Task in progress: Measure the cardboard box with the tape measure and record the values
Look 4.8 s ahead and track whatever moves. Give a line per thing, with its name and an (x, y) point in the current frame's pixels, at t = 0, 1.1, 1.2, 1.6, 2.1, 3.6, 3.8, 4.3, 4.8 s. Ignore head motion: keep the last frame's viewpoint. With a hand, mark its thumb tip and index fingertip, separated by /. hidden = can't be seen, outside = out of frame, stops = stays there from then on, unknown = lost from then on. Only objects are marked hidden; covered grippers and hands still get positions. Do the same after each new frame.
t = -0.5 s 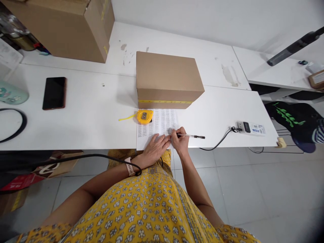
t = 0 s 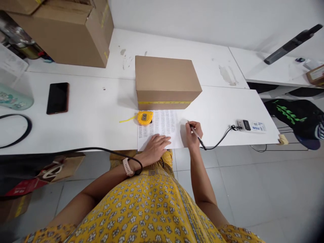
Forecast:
yellow tape measure: (145, 118) (158, 126) (158, 127) (154, 119) (111, 65) (174, 113) (174, 114) (174, 116) (132, 109)
left hand: (165, 146)/(170, 143) (161, 136)/(157, 121) (162, 136)/(157, 120) (162, 129)/(160, 111) (124, 60)/(123, 67) (188, 98)/(183, 109) (187, 99)/(182, 109) (187, 103)/(182, 112) (134, 100)/(132, 100)
right hand: (188, 124)/(188, 125) (171, 121)/(159, 125) (169, 123)/(161, 126) (163, 117)/(162, 116) (213, 62)/(207, 71) (169, 52)/(168, 59) (169, 54)/(169, 61) (173, 47)/(172, 55) (203, 79)/(195, 76)

